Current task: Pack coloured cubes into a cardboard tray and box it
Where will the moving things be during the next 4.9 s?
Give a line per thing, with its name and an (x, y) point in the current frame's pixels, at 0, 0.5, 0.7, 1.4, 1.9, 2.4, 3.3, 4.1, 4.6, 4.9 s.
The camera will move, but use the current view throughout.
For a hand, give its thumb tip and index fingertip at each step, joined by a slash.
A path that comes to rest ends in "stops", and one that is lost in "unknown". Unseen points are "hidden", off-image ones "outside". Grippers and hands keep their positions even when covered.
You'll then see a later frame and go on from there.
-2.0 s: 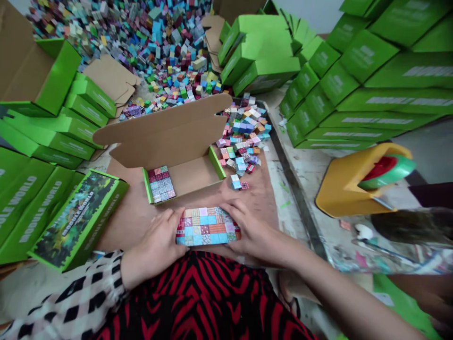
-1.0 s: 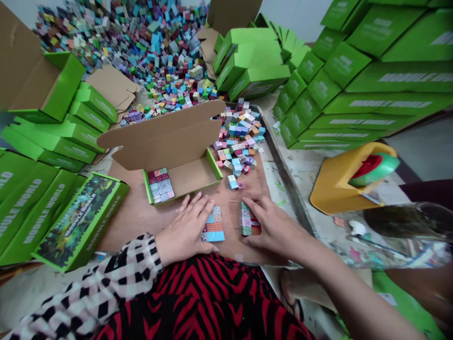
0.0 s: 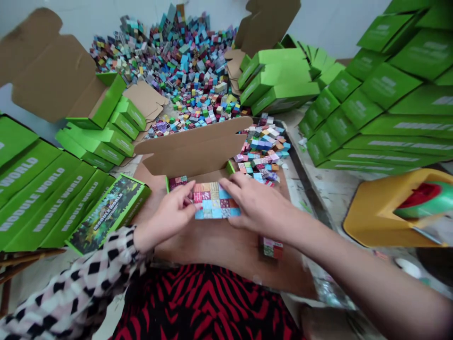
large slab of coloured cubes: (214, 200) (206, 182) (207, 182) (204, 181) (202, 192) stops
short row of blue and maroon cubes: (256, 198) (256, 198) (256, 198) (256, 198) (256, 198) (254, 198) (225, 247) (222, 247) (216, 243) (218, 245)
small light blue cube piece: hidden hidden hidden hidden hidden hidden hidden (261, 177) (239, 235) (227, 246)
left hand: (198, 204)/(197, 181) (194, 185)/(200, 176) (195, 183)/(202, 174) (180, 198)/(161, 175) (173, 204)/(164, 180) unknown
right hand: (234, 213)/(220, 184) (222, 189)/(209, 168) (221, 189)/(209, 169) (221, 181)/(216, 179) (229, 212)/(220, 210) (254, 203)/(249, 188) (232, 255)/(224, 242) (257, 180)/(263, 178) (244, 236)/(241, 230) (231, 249)/(230, 246)

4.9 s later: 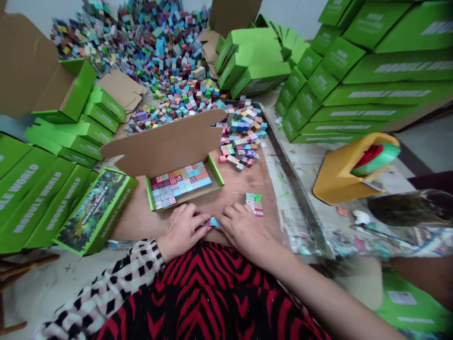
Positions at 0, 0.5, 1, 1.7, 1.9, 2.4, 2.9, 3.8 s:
short row of blue and maroon cubes: (207, 223) (206, 225) (191, 220) (183, 193) (182, 193) (181, 195) (190, 191) hidden
small light blue cube piece: (215, 222) (225, 211) (229, 206) (229, 206) (229, 206) (229, 206) (229, 206) (204, 189)
left hand: (208, 226)/(209, 216) (207, 228)/(208, 217) (178, 228)/(187, 217) (160, 204)/(166, 196) (162, 202)/(168, 194) (172, 204)/(175, 197) (187, 208)/(192, 194) (196, 201)/(200, 194)
right hand: (218, 223)/(217, 221) (227, 214)/(224, 210) (203, 223)/(202, 223) (197, 187)/(197, 190) (195, 188)/(193, 192) (202, 186)/(199, 188) (216, 190)/(212, 192) (209, 184)/(206, 187)

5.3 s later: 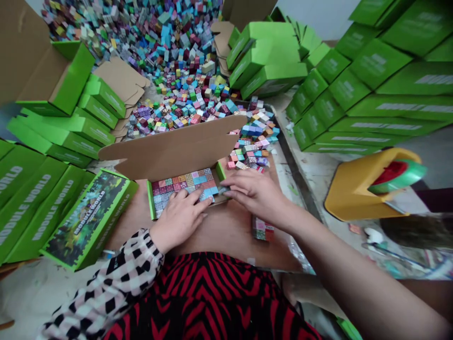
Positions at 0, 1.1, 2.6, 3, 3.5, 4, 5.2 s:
short row of red and beige cubes: hidden hidden (244, 172) (218, 235) (231, 234) (226, 232) (214, 236)
purple patterned cube: hidden hidden hidden hidden (263, 163) (265, 170) (229, 237)
left hand: (204, 213)/(213, 199) (203, 215)/(212, 199) (200, 208)/(211, 198) (203, 212)/(211, 196) (226, 241)/(233, 230) (220, 236)/(227, 231) (212, 241)/(220, 225)
right hand: (230, 190)/(223, 186) (238, 174)/(230, 176) (243, 174)/(240, 171) (221, 239)/(217, 240) (268, 167)/(263, 157) (265, 174)/(263, 171) (236, 236)/(230, 235)

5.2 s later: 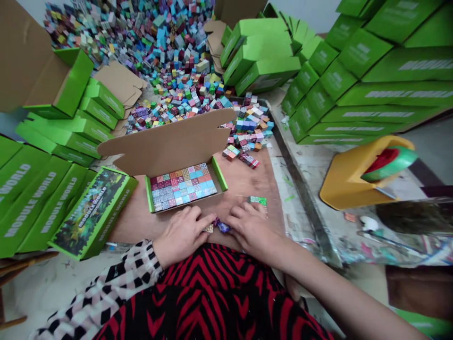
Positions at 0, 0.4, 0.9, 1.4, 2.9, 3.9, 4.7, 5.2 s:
short row of red and beige cubes: (210, 227) (208, 227) (209, 227) (209, 228) (207, 223) (210, 168) (206, 167) (211, 171)
purple patterned cube: (224, 228) (224, 204) stops
left hand: (207, 231)/(215, 217) (204, 232)/(208, 219) (204, 231)/(205, 228) (202, 229)/(209, 222) (181, 203)/(193, 194) (203, 190)/(209, 180) stops
right hand: (230, 226)/(224, 226) (226, 219)/(219, 211) (223, 228)/(223, 230) (218, 230)/(213, 229) (211, 231)/(212, 221) (212, 174)/(210, 167) (207, 170)/(211, 166) (217, 179)/(218, 179)

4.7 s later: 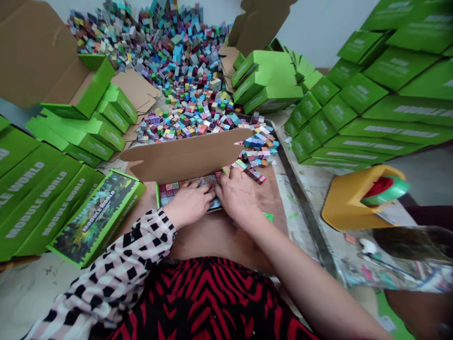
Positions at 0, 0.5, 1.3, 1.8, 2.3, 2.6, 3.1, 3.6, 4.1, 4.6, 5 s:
purple patterned cube: (232, 217) (232, 217) (232, 217) (228, 220) (216, 239) (212, 240) stops
pale green cube: (240, 221) (240, 221) (240, 221) (236, 221) (235, 222) (229, 197) hidden hidden hidden hidden hidden
left hand: (212, 201)/(218, 191) (212, 202)/(220, 191) (211, 201)/(219, 193) (213, 201)/(219, 193) (219, 244)/(222, 237) (217, 208)/(220, 208) (217, 203)/(219, 203) (214, 205)/(222, 200) stops
right hand: (219, 182)/(221, 177) (227, 192)/(228, 192) (248, 181)/(243, 179) (231, 225)/(236, 222) (235, 223)/(231, 219) (235, 197)/(233, 197) (230, 195)/(230, 198) stops

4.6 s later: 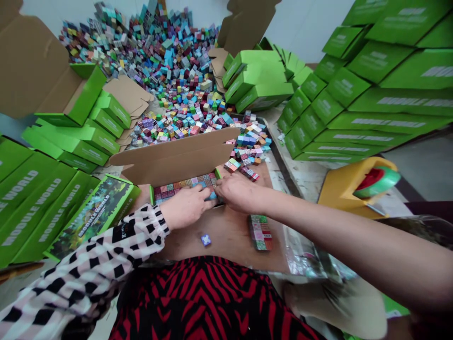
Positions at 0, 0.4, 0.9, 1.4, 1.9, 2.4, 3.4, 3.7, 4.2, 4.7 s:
two-row block of green, pink and red cubes: (260, 232) (260, 232) (260, 232) (260, 232) (260, 232) (260, 232) (260, 232) (260, 232) (262, 228) (250, 245)
strip of dark red cubes: (249, 173) (249, 173) (249, 173) (249, 173) (251, 171) (253, 185) (260, 181) stops
square of four coloured cubes: (232, 165) (232, 165) (232, 165) (232, 165) (232, 165) (232, 165) (249, 170) (228, 238) (232, 238) (234, 240)
left hand: (205, 206)/(216, 203) (206, 207)/(217, 201) (206, 205)/(217, 201) (211, 211)/(216, 200) (209, 212)/(220, 204) (210, 247)/(217, 231) (201, 242)/(214, 231) (200, 241)/(216, 231) (209, 249)/(217, 234) (235, 249)/(234, 234)
right hand: (225, 195)/(223, 198) (224, 193)/(223, 197) (218, 186)/(219, 186) (224, 197)/(221, 189) (249, 172)/(253, 166) (250, 185)/(245, 179) (244, 175)/(246, 165) (233, 241)/(227, 228) (258, 231)/(260, 215) (256, 252)/(238, 232)

